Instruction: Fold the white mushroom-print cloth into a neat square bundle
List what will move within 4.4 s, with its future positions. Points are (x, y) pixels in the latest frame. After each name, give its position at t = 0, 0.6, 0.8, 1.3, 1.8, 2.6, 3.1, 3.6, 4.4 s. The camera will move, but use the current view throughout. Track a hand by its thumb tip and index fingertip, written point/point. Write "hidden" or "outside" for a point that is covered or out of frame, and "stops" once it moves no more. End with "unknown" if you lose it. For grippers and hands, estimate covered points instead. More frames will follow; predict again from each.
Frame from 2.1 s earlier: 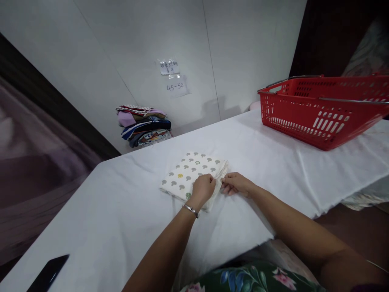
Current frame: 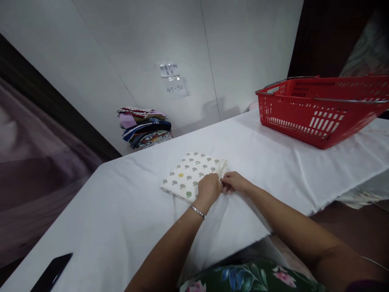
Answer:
left hand: (218, 181)/(217, 182) (217, 183)/(216, 176) (217, 182)/(216, 177) (217, 180)/(215, 180) (218, 180)/(216, 179) (215, 179)/(219, 173) (219, 178)/(217, 179) stops

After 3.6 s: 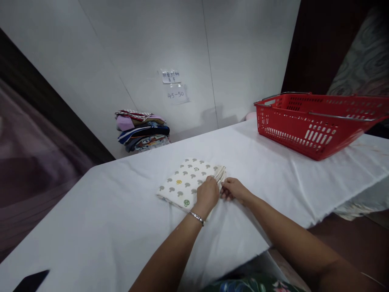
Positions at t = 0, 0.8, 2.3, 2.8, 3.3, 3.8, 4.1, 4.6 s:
white mushroom-print cloth: (191, 181) (192, 182) (192, 182) (192, 182) (192, 181) (190, 183) (194, 188) (196, 188)
left hand: (215, 184)/(216, 186) (216, 184)/(216, 186) (215, 191)/(215, 180) (221, 195)/(219, 181) (223, 201)/(214, 183) (225, 207)/(215, 188) (192, 191)/(190, 184) (172, 187)/(168, 181)
right hand: (221, 183)/(223, 186) (221, 187)/(224, 190) (228, 188)/(218, 187) (227, 183)/(226, 180) (227, 170)/(225, 166) (207, 180)/(207, 170) (203, 181)/(203, 171) (193, 191)/(192, 179)

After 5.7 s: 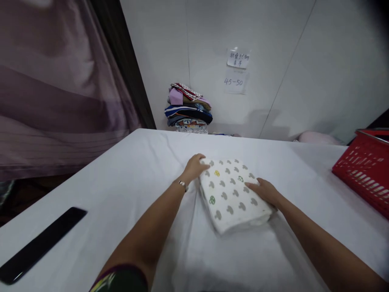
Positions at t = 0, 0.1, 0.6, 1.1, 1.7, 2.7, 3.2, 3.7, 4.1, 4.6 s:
left hand: (208, 168)/(205, 161) (209, 165)/(204, 158) (206, 187)/(204, 191) (221, 216)/(219, 224) (218, 212)/(211, 225) (212, 170)/(204, 161) (220, 180)/(214, 170) (217, 179)/(211, 170) (212, 193)/(201, 181) (215, 190)/(202, 183)

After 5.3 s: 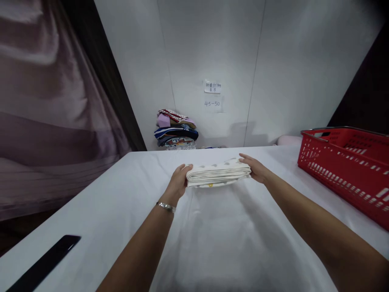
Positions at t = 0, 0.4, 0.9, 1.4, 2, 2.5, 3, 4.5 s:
white mushroom-print cloth: (218, 173) (221, 192) (218, 189) stops
left hand: (193, 165)/(189, 163) (204, 201)/(194, 196) (217, 214)/(219, 211) (219, 213)/(219, 214) (218, 213)/(220, 213) (217, 213)/(221, 212) (217, 215)/(224, 209) (224, 210)/(220, 213)
right hand: (240, 159)/(238, 154) (243, 190)/(245, 183) (238, 209)/(232, 207) (238, 208)/(233, 209) (239, 210)/(233, 208) (240, 209)/(233, 208) (241, 209)/(234, 207) (224, 194)/(223, 185)

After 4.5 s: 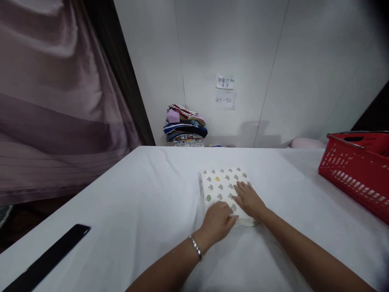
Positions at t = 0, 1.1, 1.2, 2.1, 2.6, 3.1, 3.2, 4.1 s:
white mushroom-print cloth: (229, 192) (231, 197) (231, 198) (219, 182) stops
left hand: (236, 216)/(231, 218) (214, 191)/(206, 182) unknown
right hand: (234, 197)/(233, 187) (237, 181)/(239, 173) (242, 185)/(244, 175) (239, 190)/(244, 180) (252, 201)/(252, 194) (253, 204)/(250, 197) (253, 204)/(250, 197) (253, 201)/(249, 194)

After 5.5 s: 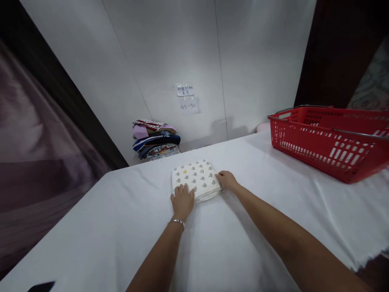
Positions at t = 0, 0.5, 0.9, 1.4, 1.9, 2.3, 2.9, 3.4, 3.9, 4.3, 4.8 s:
left hand: (192, 190)/(187, 185) (191, 191)/(187, 185) (188, 188)/(184, 185) (178, 187)/(175, 191) (177, 187)/(176, 197) (178, 187)/(177, 197) (179, 189)/(178, 197) (175, 197)/(175, 196) (179, 206)/(175, 195) (176, 209)/(176, 200) (182, 207)/(187, 199)
right hand: (217, 175)/(217, 178) (214, 178)/(215, 178) (214, 178)/(216, 181) (215, 177)/(216, 182) (214, 176)/(215, 180) (213, 174)/(215, 176) (207, 182)/(207, 176) (208, 195)/(205, 186) (219, 197)/(208, 187) (224, 196)/(210, 187) (211, 197)/(204, 191)

